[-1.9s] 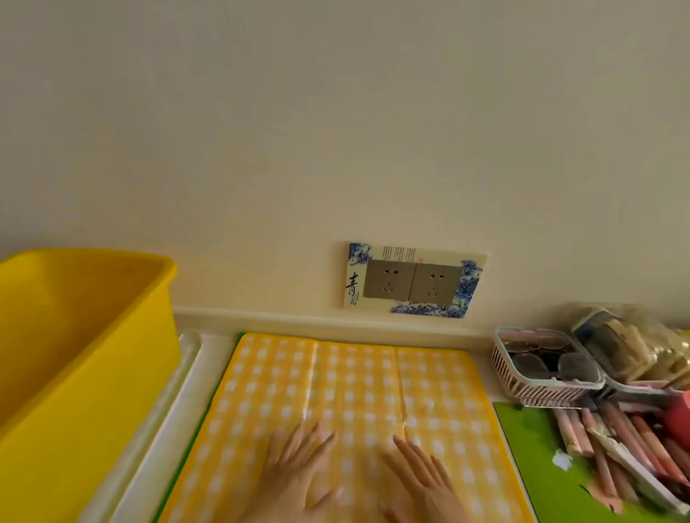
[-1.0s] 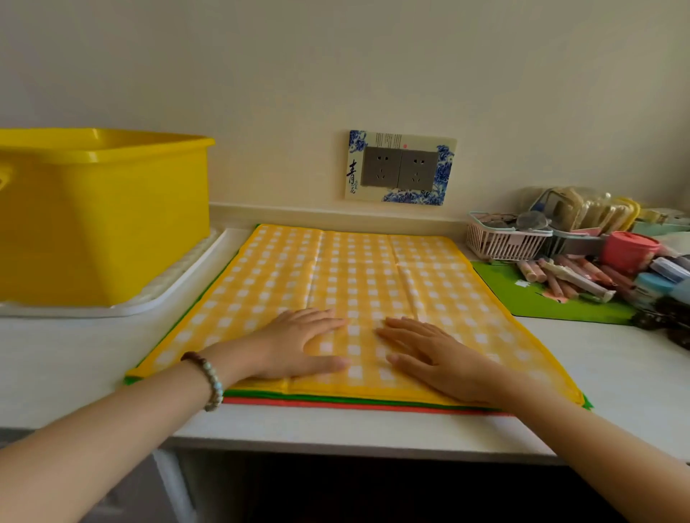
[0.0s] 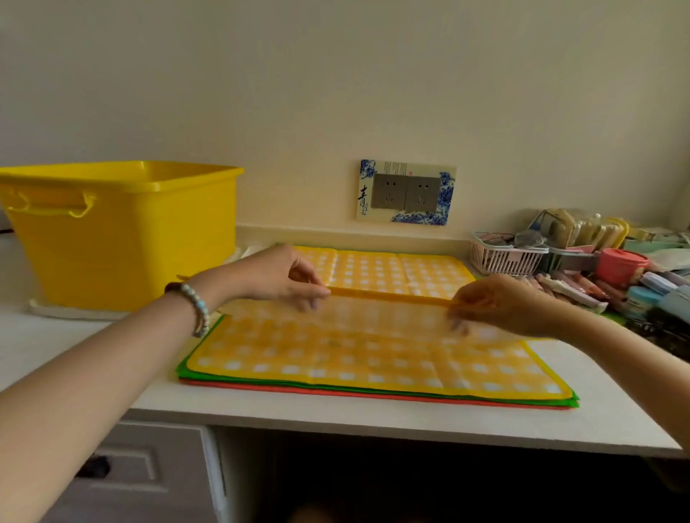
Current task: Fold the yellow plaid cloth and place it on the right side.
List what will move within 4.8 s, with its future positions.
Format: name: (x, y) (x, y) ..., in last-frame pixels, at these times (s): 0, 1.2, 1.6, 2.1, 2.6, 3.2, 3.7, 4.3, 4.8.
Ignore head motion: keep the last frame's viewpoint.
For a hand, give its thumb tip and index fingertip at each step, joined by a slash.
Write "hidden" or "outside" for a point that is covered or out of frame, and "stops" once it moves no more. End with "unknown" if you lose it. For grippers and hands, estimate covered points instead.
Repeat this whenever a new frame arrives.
yellow plaid cloth: (383, 293) (373, 304) (370, 306) (368, 306) (374, 304) (377, 302) (374, 297) (381, 292) (380, 308)
left hand: (332, 294)/(325, 303) (353, 311)/(349, 291) (356, 310)/(349, 290) (362, 321)/(359, 297) (332, 319)/(335, 297) (331, 324)/(337, 307) (318, 302)/(316, 313) (318, 250)/(317, 242) (346, 287)/(344, 273)
right hand: (447, 313)/(447, 324) (360, 294)/(356, 281) (406, 306)/(408, 291) (404, 306)/(401, 289) (375, 316)/(369, 297) (376, 322)/(372, 301) (422, 320)/(410, 313) (421, 265)/(423, 267) (407, 275)/(406, 276)

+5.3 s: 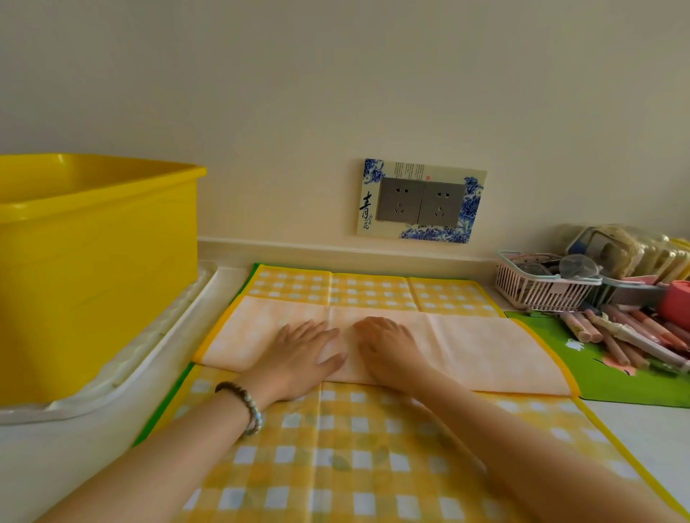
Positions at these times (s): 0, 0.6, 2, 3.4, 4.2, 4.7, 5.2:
yellow plaid cloth: (383, 343) (380, 346) (382, 345) (395, 405) (396, 415) (403, 356) (383, 347)
left hand: (346, 353)/(340, 325) (352, 361)/(341, 325) (365, 329)/(350, 303) (349, 381)/(345, 342) outside/(351, 414) (320, 410)/(333, 400) (341, 388)/(328, 340)
right hand: (361, 335)/(354, 320) (471, 352)/(473, 330) (393, 360)/(394, 332) (401, 390)/(389, 359) (472, 455)/(436, 435) (458, 385)/(454, 396) (442, 365)/(446, 351)

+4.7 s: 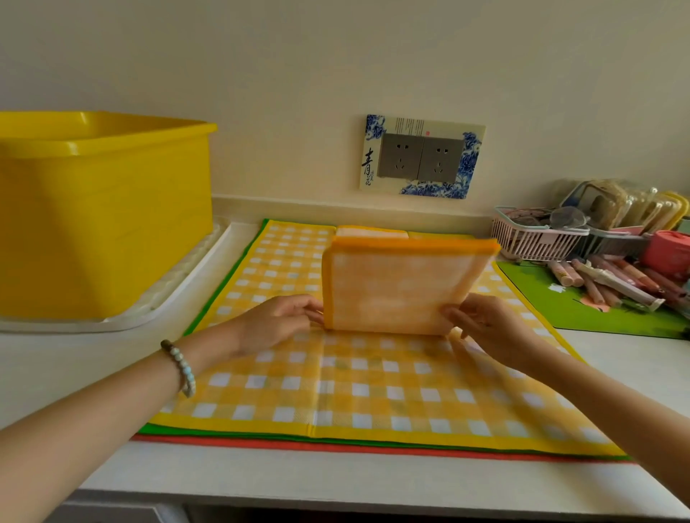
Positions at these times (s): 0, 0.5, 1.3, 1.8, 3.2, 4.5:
yellow plaid cloth: (394, 280) (379, 279) (383, 278) (384, 278) (391, 313) (379, 287)
left hand: (323, 324)/(335, 320) (342, 314)/(331, 276) (366, 354)/(375, 318) (361, 331)/(356, 296) (337, 338)/(363, 320) (356, 287)/(356, 268)
right hand: (442, 310)/(437, 317) (430, 297)/(435, 286) (449, 359)/(420, 328) (430, 335)/(410, 308) (444, 347)/(421, 330) (370, 289)/(373, 270)

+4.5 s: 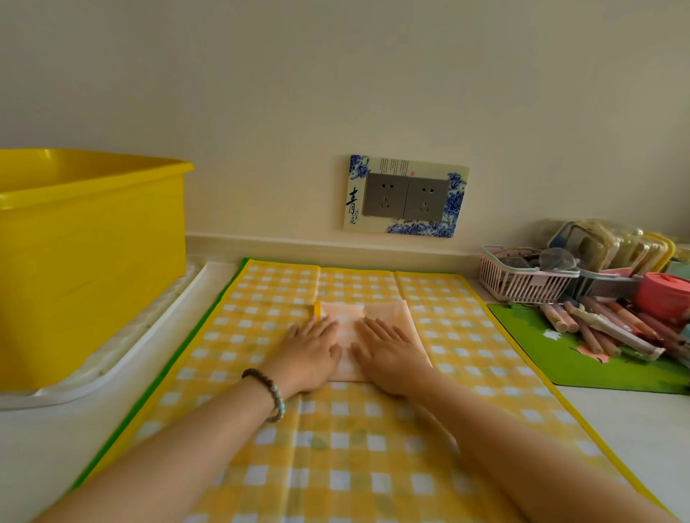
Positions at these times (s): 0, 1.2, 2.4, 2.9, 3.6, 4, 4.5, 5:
yellow plaid cloth: (364, 340) (364, 342) (388, 330) (614, 347) (657, 409) (656, 411) (643, 411) (643, 411)
left hand: (339, 339)/(339, 316) (345, 322)/(343, 300) (349, 326)/(322, 311) (529, 330)/(528, 334) (592, 385)/(575, 388) (589, 386)/(569, 387) (495, 390)/(473, 361) outside/(360, 417)
right hand: (354, 341)/(358, 317) (371, 320)/(384, 299) (422, 322)/(417, 318) (645, 336)/(632, 322) (682, 403)/(683, 395) (681, 396)/outside (564, 380)/(554, 354) (434, 521)/(407, 437)

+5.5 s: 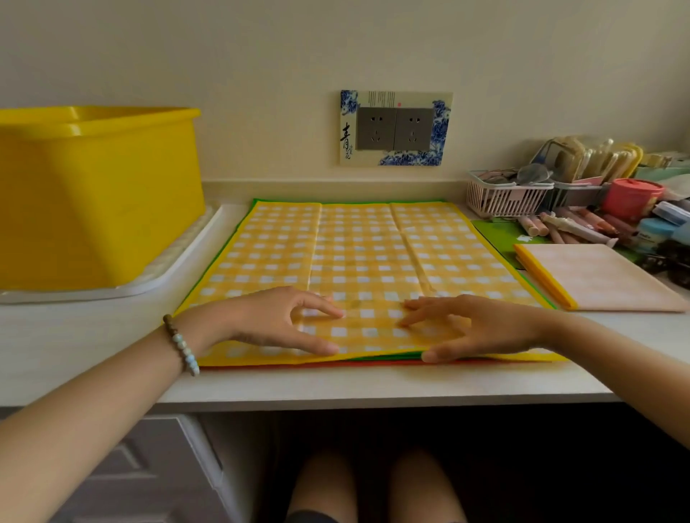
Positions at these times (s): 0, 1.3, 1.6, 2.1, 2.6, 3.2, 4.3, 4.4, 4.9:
yellow plaid cloth: (361, 270) (362, 244) (359, 246) (359, 247) (359, 245) (360, 244) (358, 240) (356, 239) (374, 258)
left hand: (341, 353)/(354, 317) (350, 251)/(340, 232) (347, 261)/(336, 242) (344, 263)/(337, 242) (345, 259)/(339, 245) (326, 268)/(321, 247) (307, 261)/(313, 262) (306, 258)/(305, 268) (309, 227)/(310, 226)
right hand: (424, 361)/(393, 327) (391, 220)/(390, 214) (355, 245)/(352, 237) (409, 256)/(411, 240) (395, 253)/(397, 236) (359, 269)/(357, 248) (406, 270)/(396, 264) (411, 265)/(402, 264) (416, 235)/(423, 243)

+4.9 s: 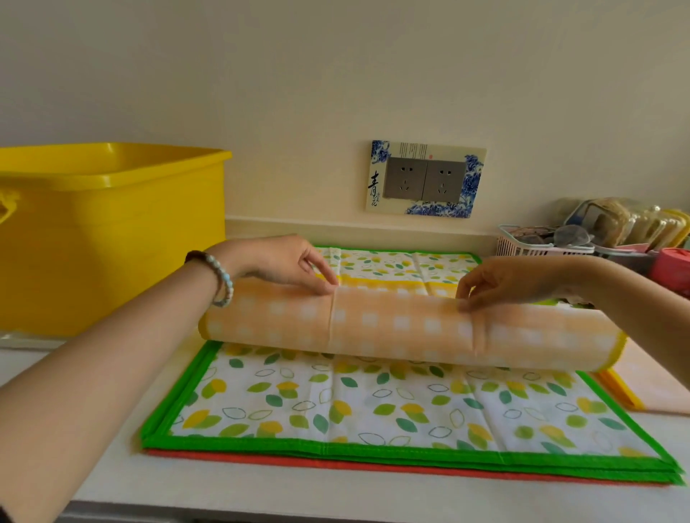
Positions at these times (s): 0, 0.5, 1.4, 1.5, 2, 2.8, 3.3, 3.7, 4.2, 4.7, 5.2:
yellow plaid cloth: (401, 321) (393, 308) (381, 306) (382, 307) (385, 306) (379, 306) (384, 307) (380, 307) (347, 320) (387, 340) (392, 334)
left hand: (337, 290)/(337, 287) (376, 317)/(371, 291) (368, 315)/(358, 290) (368, 315)/(358, 290) (367, 315)/(358, 291) (317, 305)/(317, 285) (371, 283)/(362, 264) (379, 280)/(363, 280) (323, 270)/(320, 266) (348, 308)/(341, 299) (360, 375)/(369, 338)
right hand: (455, 308)/(461, 316) (425, 288)/(424, 287) (380, 304)/(383, 286) (399, 303)/(400, 287) (466, 305)/(470, 293) (374, 322)/(377, 298) (379, 315)/(389, 289) (388, 304)/(403, 282) (396, 295)/(395, 279) (392, 324)/(390, 303) (428, 325)/(412, 303)

